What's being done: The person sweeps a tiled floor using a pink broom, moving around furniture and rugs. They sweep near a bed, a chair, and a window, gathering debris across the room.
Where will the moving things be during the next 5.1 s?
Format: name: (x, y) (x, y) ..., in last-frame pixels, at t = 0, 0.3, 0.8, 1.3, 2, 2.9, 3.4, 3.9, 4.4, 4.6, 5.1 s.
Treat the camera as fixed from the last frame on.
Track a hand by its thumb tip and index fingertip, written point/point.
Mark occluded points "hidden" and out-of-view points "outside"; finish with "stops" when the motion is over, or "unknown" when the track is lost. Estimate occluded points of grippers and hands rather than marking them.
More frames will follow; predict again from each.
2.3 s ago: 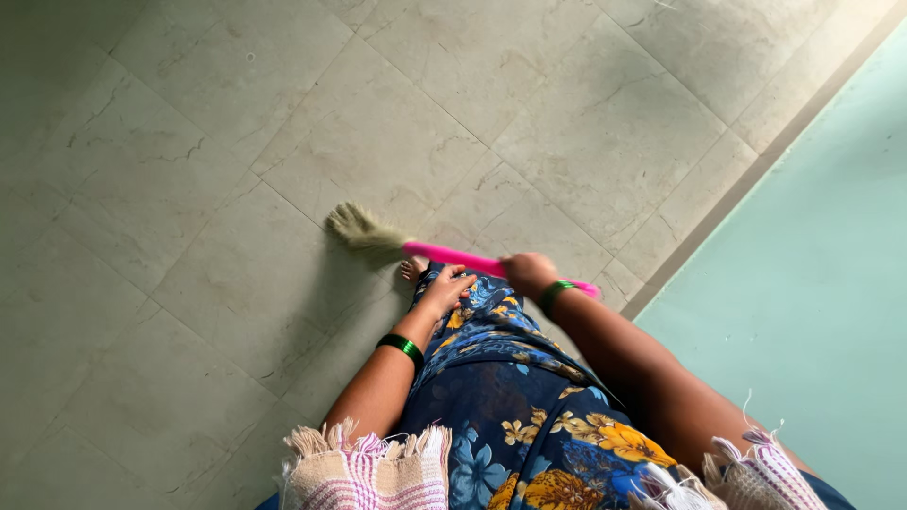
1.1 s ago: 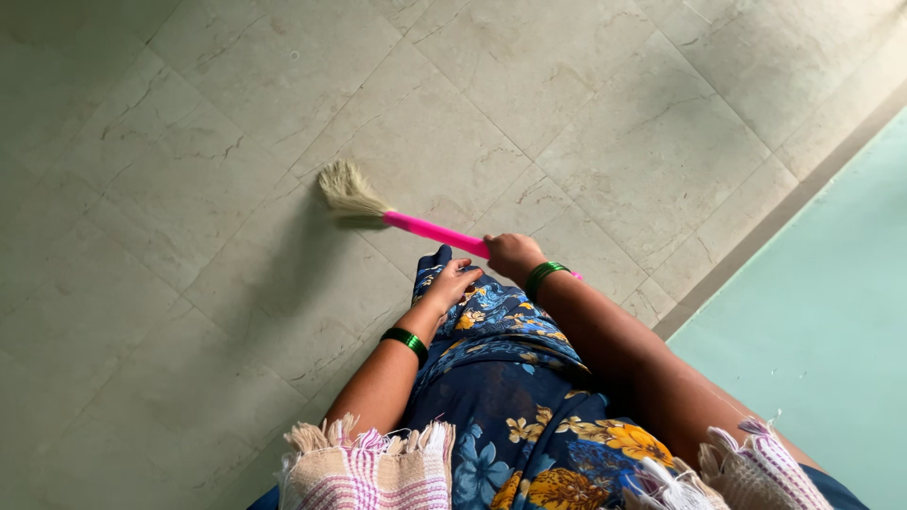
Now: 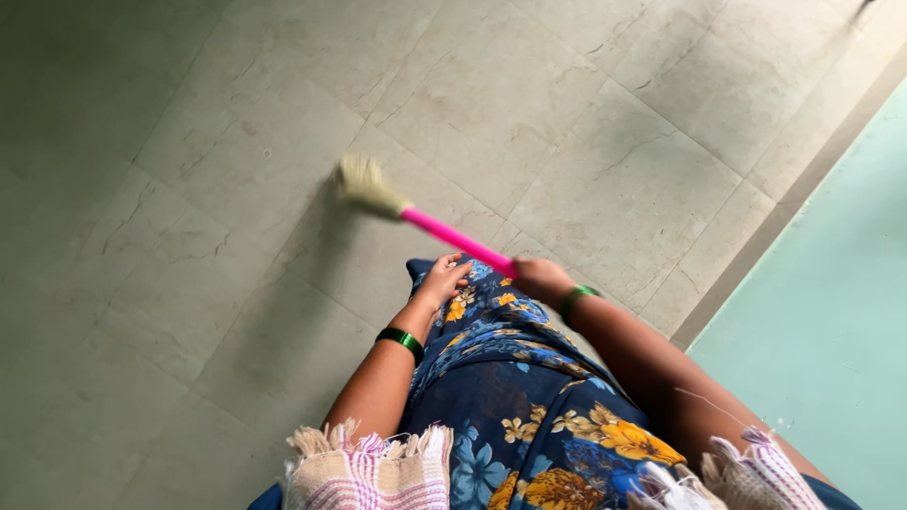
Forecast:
pink-handled grass broom: (431, 227) (492, 209) (578, 110) (382, 85) (531, 14) outside outside outside outside outside outside
left hand: (468, 265)/(461, 258) (480, 249)/(472, 244) (476, 190)/(469, 185) (420, 133)/(416, 135) (404, 85)/(404, 92) outside outside outside outside outside outside
right hand: (515, 280)/(517, 273) (561, 266)/(563, 261) (573, 195)/(582, 197) (451, 145)/(453, 142) (514, 95)/(531, 102) (593, 35)/(600, 44) outside outside outside outside outside

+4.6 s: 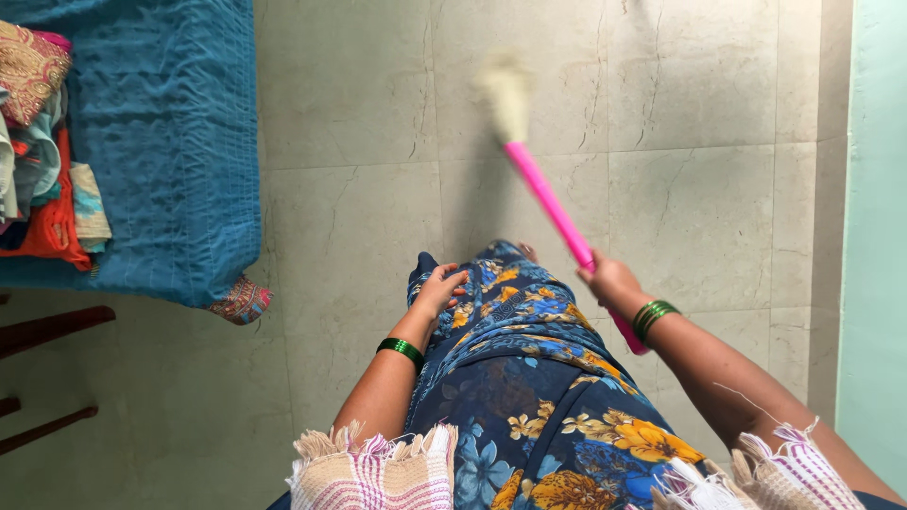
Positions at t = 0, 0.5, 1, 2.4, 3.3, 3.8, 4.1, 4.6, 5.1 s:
pink-handled grass broom: (533, 177) (409, 239) (561, 73) outside outside outside (498, 30) (691, 59) (710, 180)
left hand: (465, 273)/(456, 267) (452, 241)/(444, 239) (469, 147)/(457, 152) outside/(358, 15) (324, 9)/(328, 25) outside/(404, 14) (483, 5)/(478, 18) (583, 20)/(569, 31) (659, 52)/(642, 58)
right hand: (579, 272)/(590, 254) (473, 238)/(469, 234) (603, 130)/(610, 135) (460, 2)/(475, 6) (427, 1)/(438, 9) (491, 29)/(504, 31) (538, 96)/(544, 96) (689, 132)/(697, 128) (746, 256)/(742, 252)

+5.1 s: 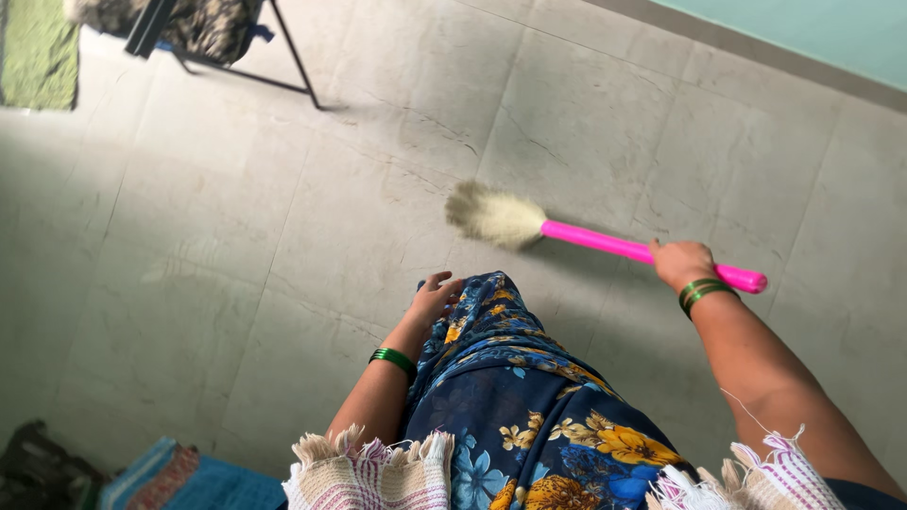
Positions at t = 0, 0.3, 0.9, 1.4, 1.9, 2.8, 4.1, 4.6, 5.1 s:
pink-handled grass broom: (574, 235) (584, 207) (600, 307) (463, 194) (564, 262) (539, 156) (728, 131) (631, 66) (726, 17)
left hand: (457, 282)/(449, 276) (474, 272)/(467, 263) (410, 236)/(407, 232) (380, 230)/(379, 225) (368, 223)/(370, 221) (392, 196)/(391, 197) (565, 121)/(550, 126) (560, 74)/(548, 78) (574, 7)/(559, 19)
right hand: (664, 255)/(655, 242) (661, 293)/(670, 280) (600, 399)/(611, 399) (484, 273)/(497, 285) (542, 336)/(545, 348) (537, 261)/(545, 261) (701, 216)/(710, 214) (632, 136)/(635, 133) (715, 103)/(722, 101)

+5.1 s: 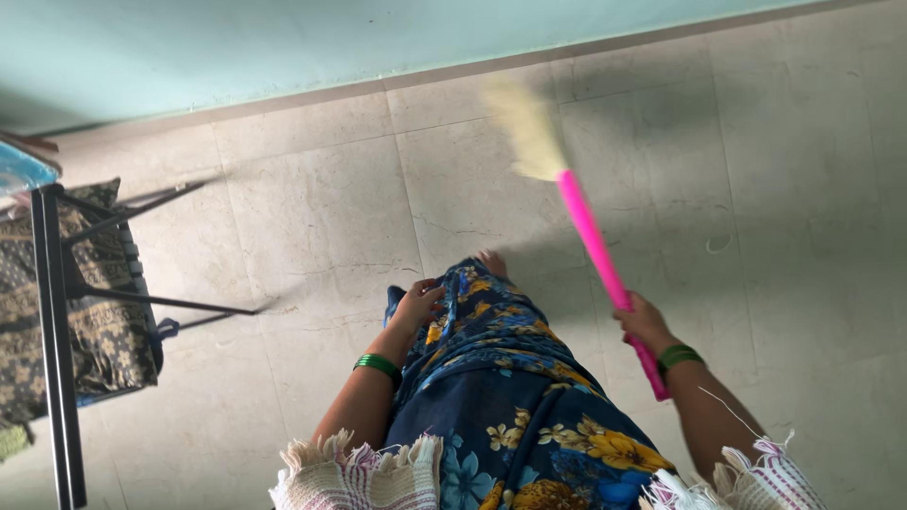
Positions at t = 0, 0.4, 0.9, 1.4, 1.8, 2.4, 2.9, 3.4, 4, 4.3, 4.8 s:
pink-handled grass broom: (580, 211) (620, 151) (458, 139) (549, 167) (425, 219) (430, 327) (362, 323) (355, 379) (377, 401) (375, 352) (337, 393)
left hand: (443, 290)/(435, 283) (445, 254)/(437, 252) (458, 235)/(449, 237) (449, 256)/(438, 258) (411, 327)/(407, 323) (350, 415)/(351, 404) (346, 438)/(348, 424) (342, 443)/(344, 429) (344, 450)/(347, 435) (345, 461)/(348, 447) (342, 461)/(345, 447)
right hand: (612, 312)/(616, 292) (613, 198)/(619, 203) (493, 188)/(494, 185) (592, 213)/(596, 210) (460, 246)/(466, 242) (459, 340)/(468, 343) (430, 345)/(440, 345) (402, 363)/(413, 368) (458, 376)/(453, 358) (441, 334)/(441, 319) (435, 389)/(427, 369)

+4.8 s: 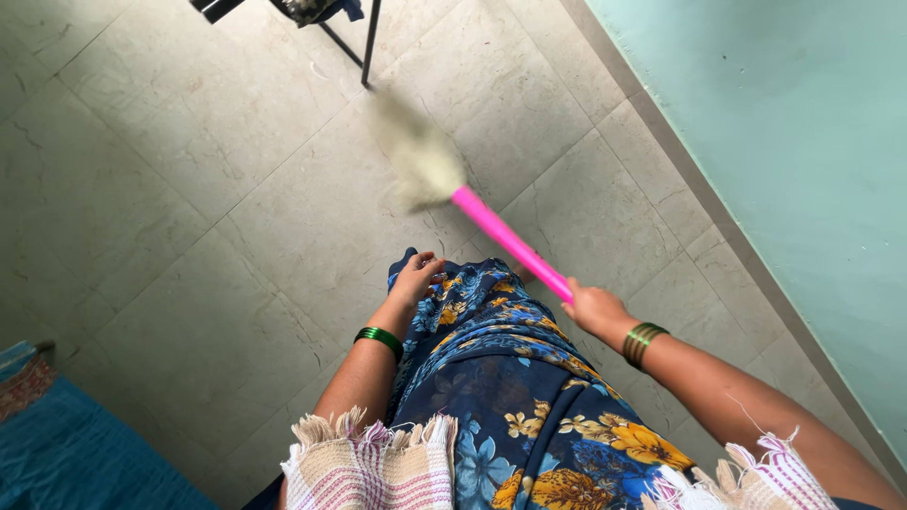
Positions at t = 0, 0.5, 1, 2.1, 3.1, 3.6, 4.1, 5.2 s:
pink-handled grass broom: (485, 218) (490, 201) (474, 167) (600, 78) (630, 71) outside outside outside
left hand: (441, 260)/(434, 254) (425, 262)/(418, 256) (424, 231)/(418, 229) (443, 88)/(425, 91) outside outside outside outside
right hand: (563, 304)/(570, 285) (553, 251)/(562, 238) (556, 250)/(563, 233) (689, 136)/(692, 125) (597, 140)/(600, 155) (533, 12)/(536, 18) (539, 23)/(553, 32) (510, 15)/(516, 31)

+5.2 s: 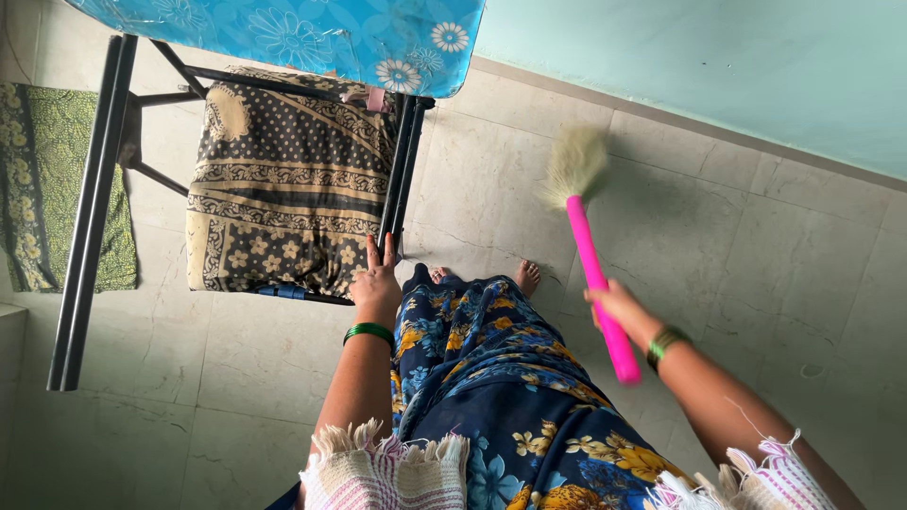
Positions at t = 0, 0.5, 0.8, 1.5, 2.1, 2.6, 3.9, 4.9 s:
pink-handled grass broom: (582, 232) (479, 168) (551, 223) (470, 236) (523, 164) (560, 171) (551, 239) (598, 432)
left hand: (380, 281)/(386, 231) (383, 286)/(386, 234) (381, 287)/(385, 234) (384, 287)/(386, 234) (383, 287)/(386, 233) (381, 281)/(384, 229) (385, 289)/(389, 237) (445, 468)/(431, 431)
right hand: (584, 296)/(592, 295) (514, 243)/(517, 220) (577, 328)/(585, 307) (532, 326)/(533, 294) (596, 205)/(588, 177) (606, 270)/(614, 249) (559, 307)/(565, 296) (605, 493)/(608, 479)

